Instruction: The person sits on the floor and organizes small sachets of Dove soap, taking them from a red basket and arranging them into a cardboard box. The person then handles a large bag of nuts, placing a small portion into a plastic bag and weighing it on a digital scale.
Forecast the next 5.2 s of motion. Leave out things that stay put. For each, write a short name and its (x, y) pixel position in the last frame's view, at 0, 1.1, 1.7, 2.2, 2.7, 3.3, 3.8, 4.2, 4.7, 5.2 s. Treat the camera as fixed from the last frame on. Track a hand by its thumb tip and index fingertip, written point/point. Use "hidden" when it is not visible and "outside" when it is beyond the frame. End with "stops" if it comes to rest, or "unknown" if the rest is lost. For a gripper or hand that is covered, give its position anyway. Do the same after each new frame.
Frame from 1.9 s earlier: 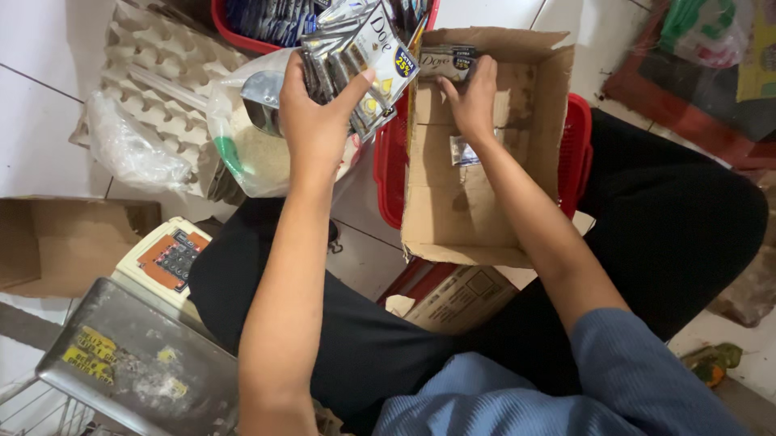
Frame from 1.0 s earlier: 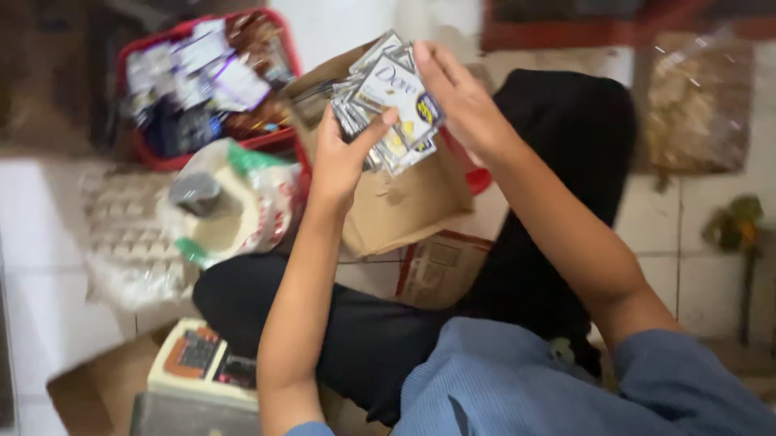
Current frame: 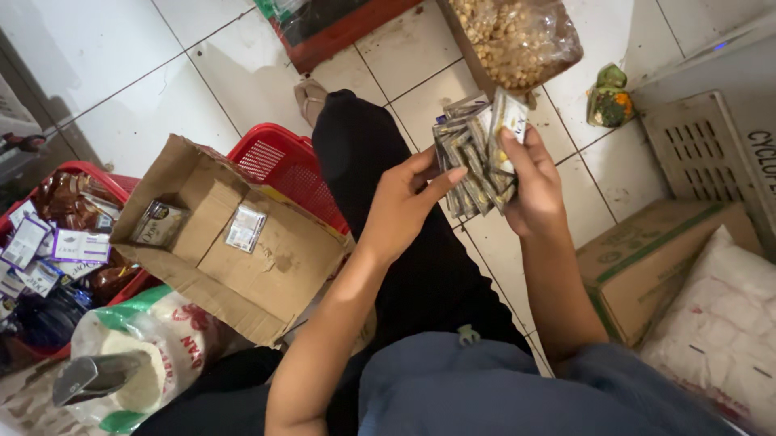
bunch of silver Dove sachets: (480, 155) (61, 289) (49, 291) (46, 292) (30, 297) (31, 293) (29, 294) (31, 290) (31, 291) (111, 252)
silver Dove sachet: (245, 226) (258, 206) (254, 202) (198, 201) (191, 186) (187, 191) (178, 182) (193, 175) (193, 176) hidden
left hand: (459, 175)/(462, 157) (50, 305)/(40, 296) (34, 302)/(25, 295) (31, 305)/(18, 298) (15, 309)/(5, 302) (20, 306)/(12, 299) (18, 305)/(8, 299) (31, 299)/(18, 296) (26, 303)/(14, 297) (112, 269)/(91, 258)
right hand: (509, 135)/(501, 117) (261, 212)/(248, 184) (250, 210)/(232, 196) (194, 198)/(184, 190) (192, 181)/(181, 174) (196, 189)/(188, 184) (190, 193)/(178, 168) (199, 194)/(189, 162) (202, 194)/(199, 160) (119, 216)/(119, 197)

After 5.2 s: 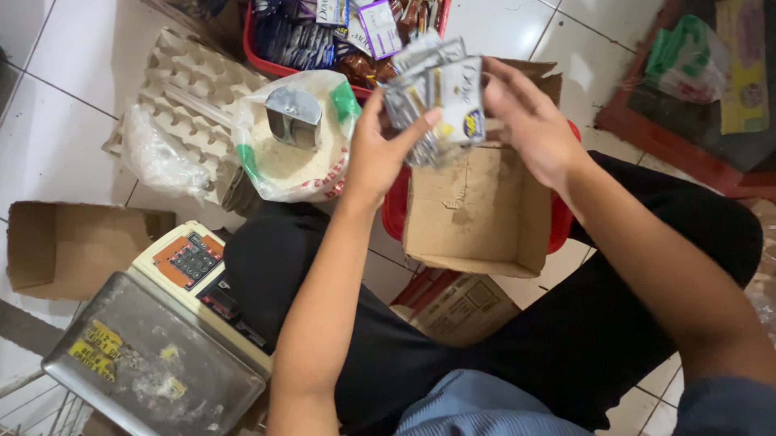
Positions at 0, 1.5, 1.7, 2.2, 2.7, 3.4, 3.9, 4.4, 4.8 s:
bunch of silver Dove sachets: (436, 99) (374, 64) (374, 65) (425, 90) (444, 121) (356, 74) (358, 70) (405, 76) (458, 111)
silver Dove sachet: hidden hidden hidden hidden (485, 88) (443, 97) (439, 90) (462, 96) (462, 96)
left hand: (435, 116)/(418, 86) (372, 70)/(351, 49) (372, 69)/(350, 48) (433, 97)/(412, 72) (447, 121)/(436, 94) (344, 73)/(335, 57) (352, 69)/(337, 51) (404, 80)/(386, 59) (460, 107)/(448, 87)
right hand: (490, 91)/(479, 69) (455, 97)/(461, 88) (460, 96)/(476, 77) (493, 92)/(497, 66) (491, 101)/(492, 84) (458, 103)/(458, 97) (448, 97)/(449, 83) (486, 75)/(481, 64) (468, 135)/(491, 68)

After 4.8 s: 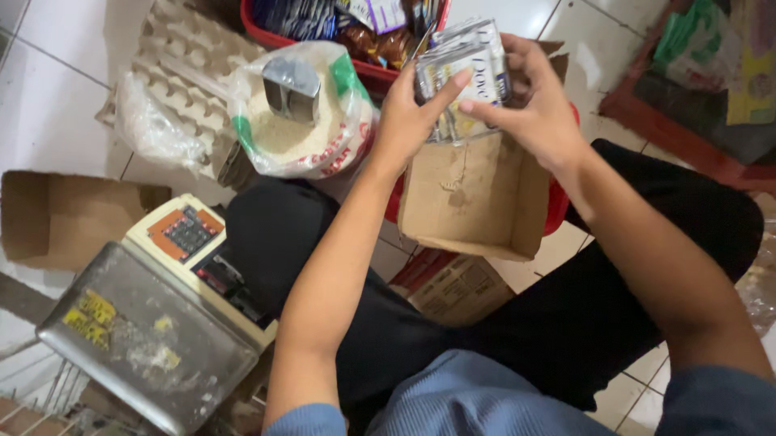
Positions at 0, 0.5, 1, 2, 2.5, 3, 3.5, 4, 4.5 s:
bunch of silver Dove sachets: (461, 82) (404, 61) (344, 34) (347, 33) (348, 38) (345, 40) (441, 73) (449, 83) (404, 49)
silver Dove sachet: hidden (501, 50) (442, 77) (439, 69) (441, 71) (444, 73) (447, 72) (451, 70) (456, 67)
blue and white Dove sachet: hidden hidden hidden hidden hidden hidden hidden (504, 69) (484, 56)
left hand: (462, 77)/(452, 58) (398, 59)/(382, 38) (331, 26)/(323, 14) (337, 26)/(329, 12) (339, 30)/(330, 19) (336, 35)/(326, 23) (436, 81)/(428, 47) (453, 89)/(447, 65) (410, 60)/(395, 42)
right hand: (469, 106)/(496, 40) (503, 50)/(514, 38) (454, 93)/(449, 80) (447, 83)/(443, 51) (446, 90)/(441, 59) (443, 104)/(454, 61) (498, 60)/(479, 53) (489, 80)/(510, 80) (495, 55)/(499, 42)

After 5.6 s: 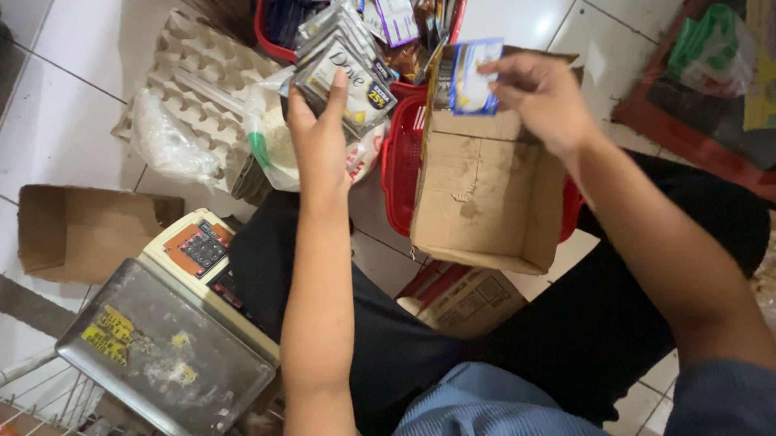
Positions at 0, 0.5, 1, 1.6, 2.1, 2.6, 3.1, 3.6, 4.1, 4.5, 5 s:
bunch of silver Dove sachets: (343, 73) (386, 84) (402, 79) (403, 70) (454, 91) (480, 93) (478, 95) (484, 86) (479, 103) (480, 88) (456, 94)
blue and white Dove sachet: (475, 76) (528, 104) (509, 79) (489, 148) (479, 171) stops
left hand: (341, 75)/(325, 61) (380, 81)/(372, 65) (397, 73)/(387, 55) (401, 69)/(391, 51) (442, 95)/(444, 75) (466, 111)/(458, 75) (465, 112)/(441, 70) (464, 115)/(427, 46) (464, 121)/(475, 84) (441, 120)/(466, 86) (423, 122)/(446, 95)
right hand: (489, 89)/(480, 72) (545, 105)/(539, 81) (528, 88)/(515, 73) (505, 137)/(495, 130) (488, 110)/(512, 48) (496, 99)/(498, 68) (494, 98)/(488, 80) (506, 96)/(515, 71) (513, 103)/(498, 85) (537, 90)/(524, 81) (497, 96)/(495, 77)

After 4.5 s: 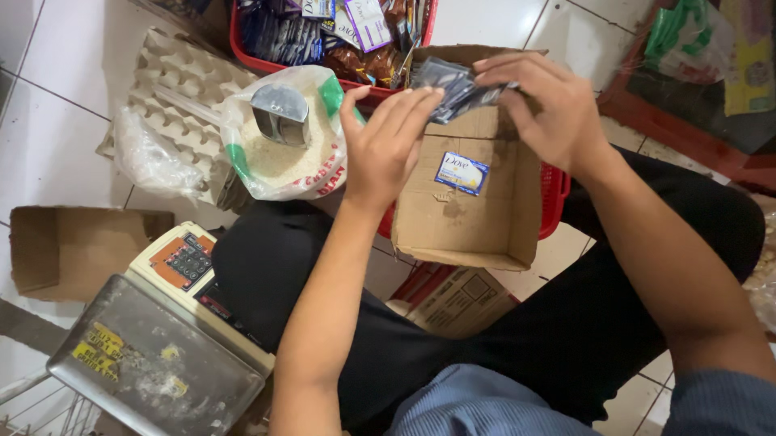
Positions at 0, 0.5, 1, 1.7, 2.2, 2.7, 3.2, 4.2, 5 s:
bunch of silver Dove sachets: (449, 92) (428, 98) (403, 119) (398, 117) (390, 114) (400, 110) (419, 118) (421, 119) (375, 81)
silver Dove sachet: hidden (463, 88) (433, 82) (421, 77) (424, 81) (420, 88) stops
silver Dove sachet: hidden hidden hidden hidden hidden hidden hidden (465, 113) (458, 94)
left hand: (415, 124)/(435, 91) (398, 127)/(418, 100) (378, 146)/(396, 120) (375, 146)/(390, 118) (369, 145)/(379, 113) (373, 143)/(382, 110) (395, 144)/(403, 114) (415, 141)/(407, 114) (360, 109)/(352, 82)
right hand: (504, 91)/(490, 83) (475, 97)/(473, 79) (451, 98)/(457, 87) (435, 109)/(446, 71) (435, 96)/(458, 64) (444, 82)/(465, 37) (450, 150)/(422, 77) (454, 108)/(451, 91) (468, 92)/(472, 82)

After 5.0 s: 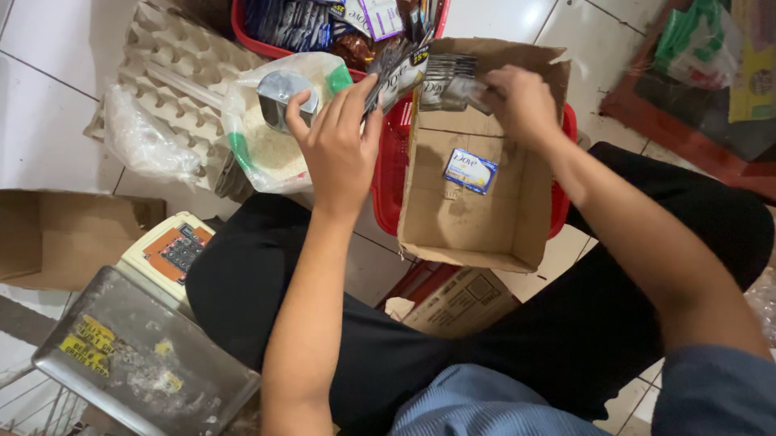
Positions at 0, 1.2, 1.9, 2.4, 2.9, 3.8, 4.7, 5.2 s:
bunch of silver Dove sachets: (394, 78) (397, 71) (402, 70) (403, 71) (416, 72) (452, 90) (387, 59) (387, 59)
silver Dove sachet: (470, 93) (448, 85) (448, 86) (450, 85) (453, 82) hidden hidden hidden
silver Dove sachet: hidden hidden hidden hidden hidden (516, 84) (442, 88) (442, 90)
left hand: (377, 106)/(371, 78) (382, 106)/(376, 72) (385, 102)/(380, 70) (385, 104)/(380, 73) (397, 100)/(393, 70) (441, 94)/(428, 75) (372, 63)/(362, 55) (374, 64)/(362, 56)
right hand: (481, 92)/(485, 82) (445, 100)/(470, 62) (447, 107)/(478, 58) (449, 98)/(485, 52) (447, 97)/(492, 45) (513, 80)/(523, 57) (444, 107)/(453, 83) (444, 111)/(462, 61)

